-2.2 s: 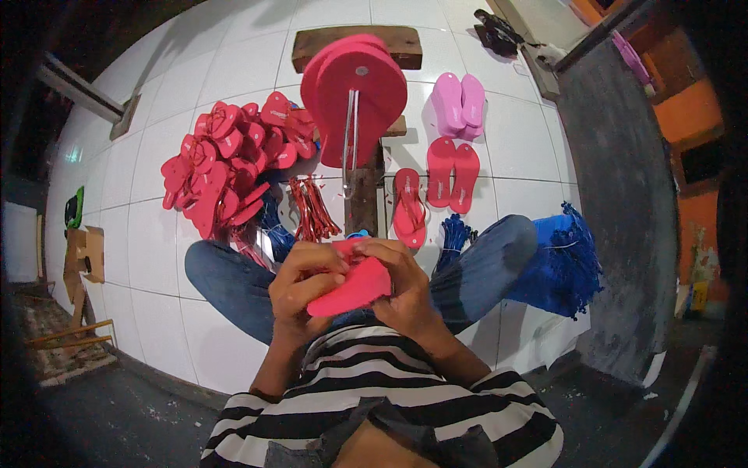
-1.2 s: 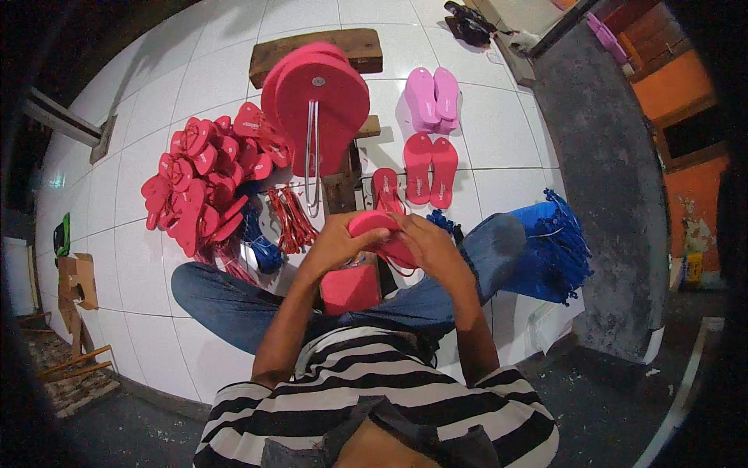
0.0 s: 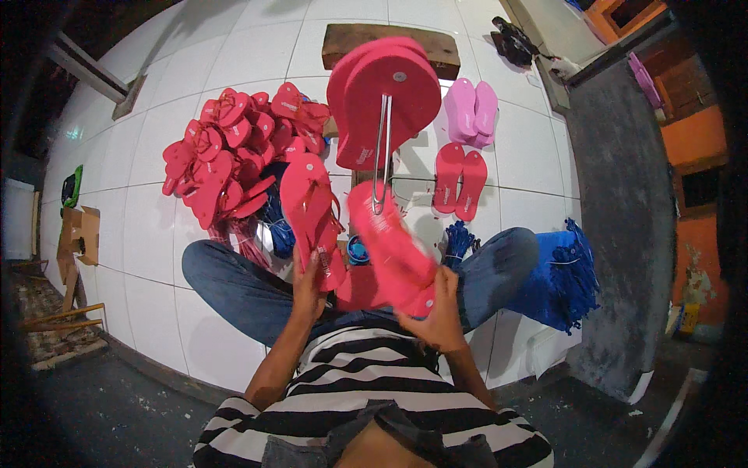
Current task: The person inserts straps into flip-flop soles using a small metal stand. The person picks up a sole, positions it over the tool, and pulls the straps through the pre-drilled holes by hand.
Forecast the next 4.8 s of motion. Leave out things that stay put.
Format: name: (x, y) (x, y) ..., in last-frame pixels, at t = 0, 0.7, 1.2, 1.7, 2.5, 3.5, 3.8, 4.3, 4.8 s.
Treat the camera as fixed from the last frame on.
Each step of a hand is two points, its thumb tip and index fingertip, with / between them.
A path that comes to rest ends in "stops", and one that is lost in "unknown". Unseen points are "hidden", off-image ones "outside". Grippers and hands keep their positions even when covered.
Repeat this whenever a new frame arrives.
red flip-flop with strap: (312, 220) (336, 257) (279, 177) (191, 136) hidden hidden hidden hidden hidden
red flip-flop with strap: (393, 248) (343, 225) (257, 191) (188, 131) hidden hidden hidden hidden hidden
red flip-flop strap: hidden hidden hidden hidden (295, 200) (338, 187) (355, 195) (387, 314) (533, 317)
red flip-flop strap: hidden hidden hidden hidden hidden (323, 193) (333, 199) (351, 312) hidden
left hand: (312, 254)/(305, 234) (317, 265)/(333, 252) (293, 215)/(290, 209) (187, 143)/(189, 144) (299, 196)/(292, 182) (329, 179)/(336, 181) (341, 195)/(351, 198) (337, 319)/(339, 305) (239, 260)/(248, 254)
right hand: (402, 308)/(433, 261) (341, 282)/(380, 229) (311, 250)/(321, 189) (411, 206)/(419, 199) (365, 214)/(375, 214) (350, 200)/(346, 196) (368, 207)/(364, 210) (399, 322)/(394, 317) (538, 321)/(524, 309)

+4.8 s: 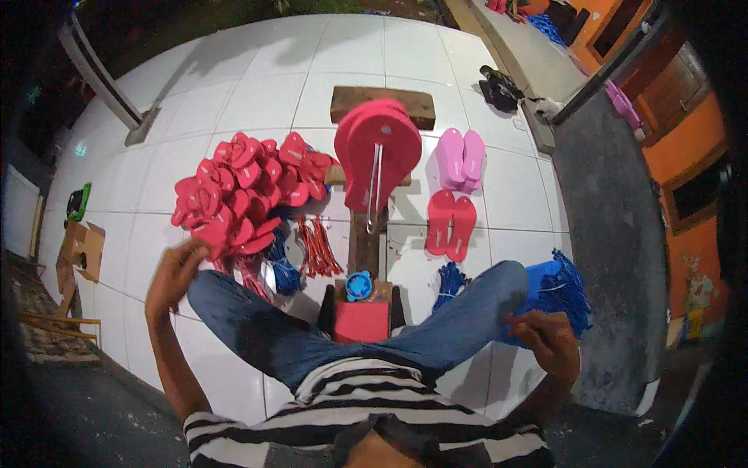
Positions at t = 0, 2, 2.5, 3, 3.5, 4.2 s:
red flip-flop strap: (514, 322) (349, 239) (363, 261) (393, 243) (452, 262) (402, 226)
left hand: (247, 277)/(255, 274) (326, 199)/(343, 191) (359, 247)/(362, 231) (336, 202)/(335, 181) (360, 138)/(371, 104) (365, 159)/(356, 132)
right hand: (519, 324)/(505, 316) (362, 251)/(356, 257) (381, 234)/(384, 222) (376, 235)/(380, 222) (385, 238)/(383, 221) (393, 216)/(402, 187)

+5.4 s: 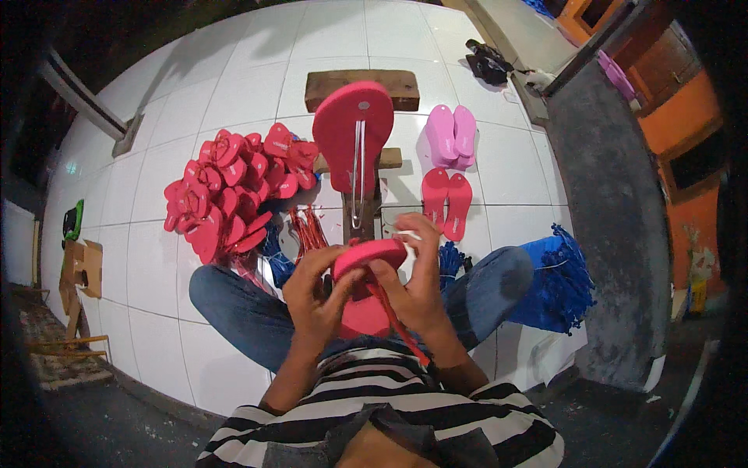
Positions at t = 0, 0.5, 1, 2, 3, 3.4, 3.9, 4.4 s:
red flip-flop sole: (369, 263) (355, 231) (388, 257) (377, 126) (374, 138) stops
red flip-flop strap: (395, 318) (372, 306) (409, 313) (376, 218) (385, 233) (386, 220) (377, 231) (378, 246)
left hand: (356, 272)/(343, 251) (334, 245)/(320, 224) (348, 266)/(340, 236) (353, 141)/(329, 144) (380, 242)/(387, 240) (316, 238)/(315, 235) (372, 242)/(374, 234) (343, 114)/(334, 90)
right hand: (374, 261)/(395, 234) (371, 258)/(353, 272) (390, 263)/(407, 243) (370, 154)/(426, 113) (387, 252)/(383, 259) (441, 251)/(434, 262) (379, 247)/(373, 230) (368, 223)/(372, 220)

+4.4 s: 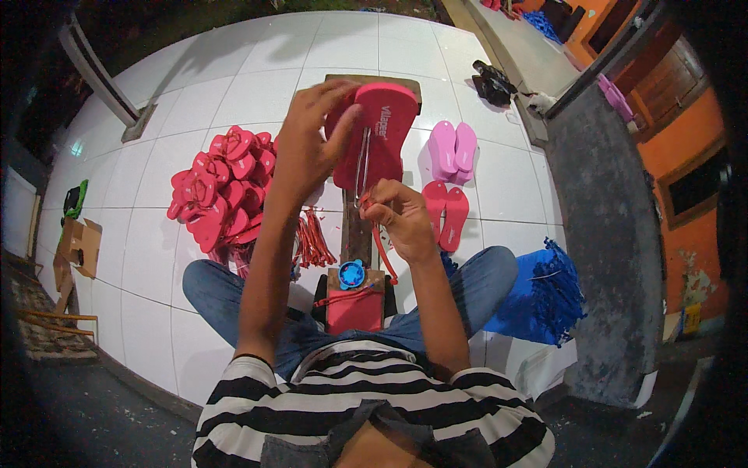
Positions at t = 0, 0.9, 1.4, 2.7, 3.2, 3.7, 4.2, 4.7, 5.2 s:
red flip-flop sole: (376, 138) (378, 170) (377, 178) (350, 307) (334, 296) (337, 272) (336, 213) (336, 168) (336, 168)
red flip-flop strap: (376, 234) (372, 225) (384, 289) (368, 352) (383, 369) (360, 353) (323, 324) (334, 242) (374, 238)
left hand: (354, 111)/(349, 90) (347, 150)/(359, 139) (369, 153)/(379, 151) (345, 271)/(350, 270) (323, 276)/(323, 262) (348, 307)/(316, 279) (352, 217)/(307, 183) (339, 283)/(346, 274) (369, 265)/(371, 252)
right hand: (369, 212)/(372, 210) (381, 177)/(392, 137) (377, 171)/(373, 153) (349, 308)/(359, 296) (344, 321)/(349, 318) (362, 276)/(369, 264) (367, 244)/(374, 238) (336, 295)/(334, 285) (385, 237)/(376, 233)

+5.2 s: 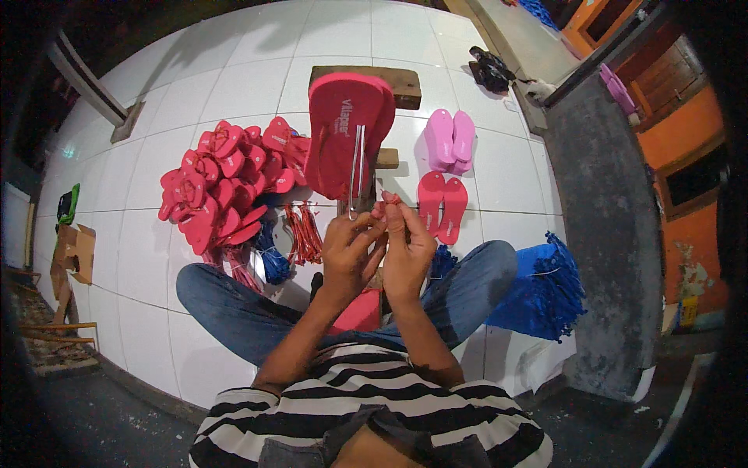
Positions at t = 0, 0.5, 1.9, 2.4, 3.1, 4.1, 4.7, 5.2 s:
red flip-flop sole: (340, 135) (342, 137) (356, 315) (331, 292) (364, 241) (364, 278) (415, 239) (413, 236)
red flip-flop strap: (381, 208) (350, 212) hidden (346, 315) (357, 277) (372, 304) (418, 257) (413, 249)
red flip-flop strap: (338, 297) (338, 297) (338, 297) (338, 297) (338, 297) (338, 297) (338, 297) (375, 274)
left hand: (375, 238)/(378, 223) (342, 118)/(324, 88) (358, 342)/(350, 337) (337, 291)/(318, 277) (320, 272)/(294, 241) (342, 259)/(350, 256) (369, 292)/(367, 280) (372, 279)/(372, 268)
right hand: (394, 206)/(383, 203) (362, 213)/(359, 233) (364, 322)/(367, 289) (358, 291)/(352, 266) (387, 245)/(390, 225) (360, 278)/(370, 277) (414, 214)/(419, 220) (417, 210)/(419, 211)

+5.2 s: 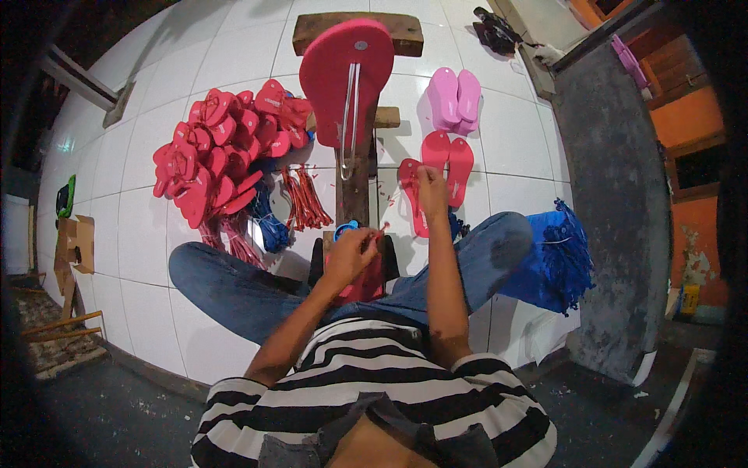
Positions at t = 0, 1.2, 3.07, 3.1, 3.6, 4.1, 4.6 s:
red flip-flop sole: (345, 82) (341, 84) (405, 217) (400, 228) (370, 217) (385, 180) (362, 88)
red flip-flop strap: (374, 238) (346, 167) (381, 301) (385, 297) (368, 277) (341, 246) hidden
left hand: (372, 243)/(372, 232) (352, 53)/(345, 24) (308, 238)/(297, 210) (313, 242)/(302, 212) (338, 234)/(329, 208) (345, 191)/(322, 164) (302, 115)/(292, 119)
right hand: (417, 169)/(420, 170) (359, 148)/(357, 149) (397, 231)/(407, 199) (390, 234)/(399, 205) (373, 223)/(377, 200) (363, 201)/(403, 144) (369, 116)/(438, 99)

